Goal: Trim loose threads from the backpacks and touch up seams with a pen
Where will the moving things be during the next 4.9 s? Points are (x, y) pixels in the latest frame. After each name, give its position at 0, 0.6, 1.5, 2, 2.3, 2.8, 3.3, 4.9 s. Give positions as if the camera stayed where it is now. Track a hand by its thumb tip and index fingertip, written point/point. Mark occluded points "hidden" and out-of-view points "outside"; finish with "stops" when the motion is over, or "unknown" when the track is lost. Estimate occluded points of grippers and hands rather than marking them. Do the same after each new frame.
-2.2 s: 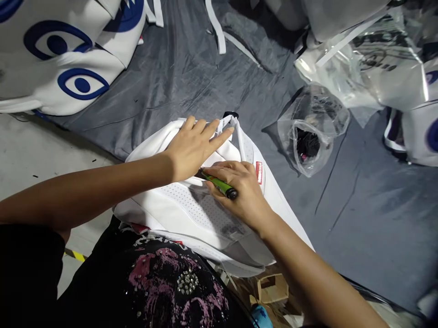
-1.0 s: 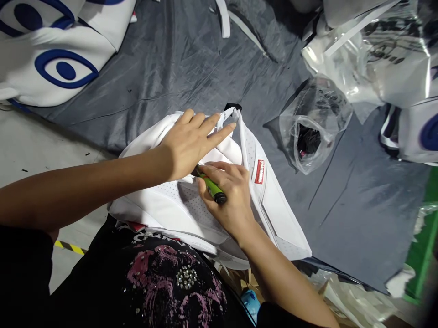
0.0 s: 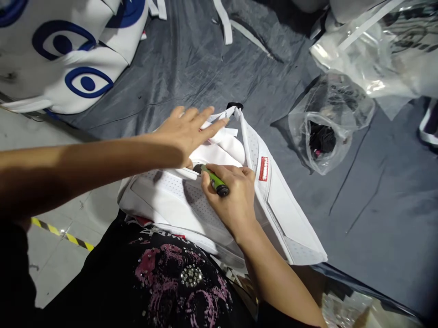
green pen: (215, 180) (208, 196) (199, 183) (188, 174) (188, 175) (185, 176) (187, 172) (296, 163)
white shark-print backpack: (216, 196) (220, 205) (220, 201) (216, 200) (214, 198) (210, 199) stops
left hand: (193, 165)/(227, 121) (184, 162)/(216, 121) (171, 157)/(200, 110) (172, 155)/(202, 107) (172, 155)/(200, 108) (171, 153)/(200, 111) (171, 152)/(200, 113) (170, 143)/(192, 110)
right hand: (203, 173)/(200, 170) (194, 191)/(188, 188) (188, 184)/(183, 178) (179, 173)/(176, 163) (177, 172)/(175, 163) (175, 169)/(174, 162) (176, 169)/(174, 162) (301, 163)/(299, 164)

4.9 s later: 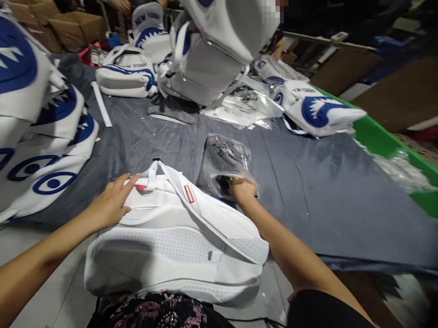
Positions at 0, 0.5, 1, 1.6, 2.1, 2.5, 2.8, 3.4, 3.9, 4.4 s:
green pen: (231, 181) (233, 182) (235, 182) (205, 210) (184, 186) (144, 213) (142, 209) (171, 240) (206, 277) outside
white shark-print backpack: (174, 239) (166, 233) (173, 246) (159, 268) (159, 257) (157, 254) (162, 251) (166, 250) (170, 287) hidden
black and pink card: hidden hidden hidden (169, 209) (159, 183) (132, 217) hidden hidden hidden hidden
left hand: (127, 204)/(138, 176) (125, 210)/(140, 176) (126, 208)/(138, 176) (161, 209)/(161, 210) (136, 222)/(134, 210) (134, 229)/(133, 224) (122, 229)/(102, 208) (118, 227)/(103, 209) (106, 262)/(116, 244) unknown

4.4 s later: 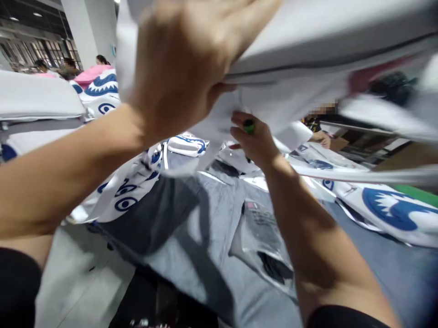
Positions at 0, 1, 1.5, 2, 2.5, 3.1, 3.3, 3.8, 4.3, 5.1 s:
green pen: (249, 127) (230, 246) (214, 227) (230, 252) (245, 275) (227, 278) (225, 284) (225, 281) (235, 258) (227, 255)
white shark-print backpack: (267, 68) (193, 141) stops
white shark-print backpack: (116, 169) (122, 146) hidden outside (183, 265) (182, 259) (183, 256) (190, 243) (185, 238) (180, 225)
left hand: (223, 46)/(250, 10) (133, 168)/(130, 154) (137, 96)/(133, 107) (144, 234)/(142, 218) (187, 317)/(187, 283) (219, 251)/(212, 240) (218, 247)/(207, 238) (212, 210)/(205, 203) (207, 248)/(204, 243) (206, 246)/(206, 247)
right hand: (232, 131)/(227, 126) (218, 242)/(211, 236) (204, 213)/(209, 202) unknown

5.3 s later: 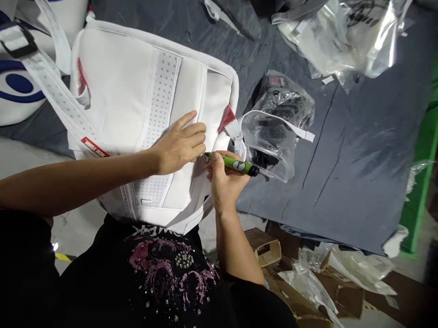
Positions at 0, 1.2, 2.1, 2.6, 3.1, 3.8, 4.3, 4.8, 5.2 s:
green pen: (233, 164) (219, 177) (175, 243) (191, 267) (199, 227) (205, 217) (205, 194) stops
white shark-print backpack: (154, 126) (144, 174) (163, 234) (187, 238) (190, 209) (190, 209) (187, 206) (187, 200) (187, 198)
left hand: (198, 153)/(199, 154) (186, 136)/(184, 123) (137, 181)/(138, 150) (165, 158)/(186, 133) (186, 178)/(230, 148) (188, 174)/(225, 148) (195, 174)/(220, 140) stops
right hand: (213, 151)/(214, 154) (212, 159)/(215, 142) (160, 217)/(146, 221) (175, 228)/(170, 234) (187, 217)/(187, 208) (193, 212)/(192, 196) (194, 195)/(189, 186) (195, 194)/(190, 183) (192, 192)/(188, 184)

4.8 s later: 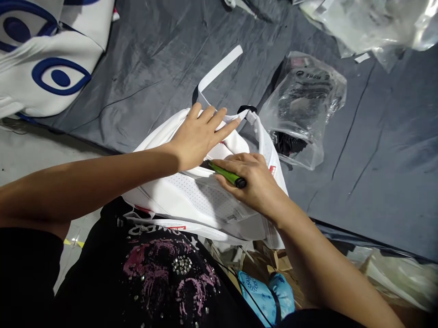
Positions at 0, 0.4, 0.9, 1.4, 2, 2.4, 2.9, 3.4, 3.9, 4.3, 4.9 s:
green pen: (226, 174) (224, 175) (218, 173) (219, 173) (203, 167) (205, 168) (196, 166) (202, 167) (196, 165) (196, 169) (193, 166)
white shark-print backpack: (205, 182) (206, 179) (204, 181) (207, 180) (211, 187) (216, 186) (215, 189) (214, 189) (214, 186) stops
left hand: (212, 154)/(241, 119) (214, 152)/(238, 120) (216, 158)/(240, 120) (210, 159)/(240, 120) (186, 155)/(220, 108) (177, 147)/(220, 109) stops
right hand: (215, 174)/(208, 164) (212, 172)/(206, 166) (209, 171)/(204, 168) (210, 171)/(206, 171) (194, 166)/(188, 156) (195, 166)/(189, 157) (186, 162)/(182, 156) (193, 166)/(192, 160) (190, 165)/(187, 161) stops

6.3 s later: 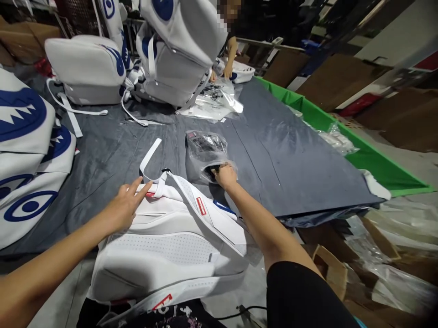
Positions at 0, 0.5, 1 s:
green pen: (216, 170) (214, 173) (204, 204)
left hand: (131, 209)/(151, 183) (130, 209)/(151, 184) (167, 205)/(169, 197)
right hand: (214, 171)/(221, 166) (217, 176)/(212, 176) (187, 205)/(188, 200)

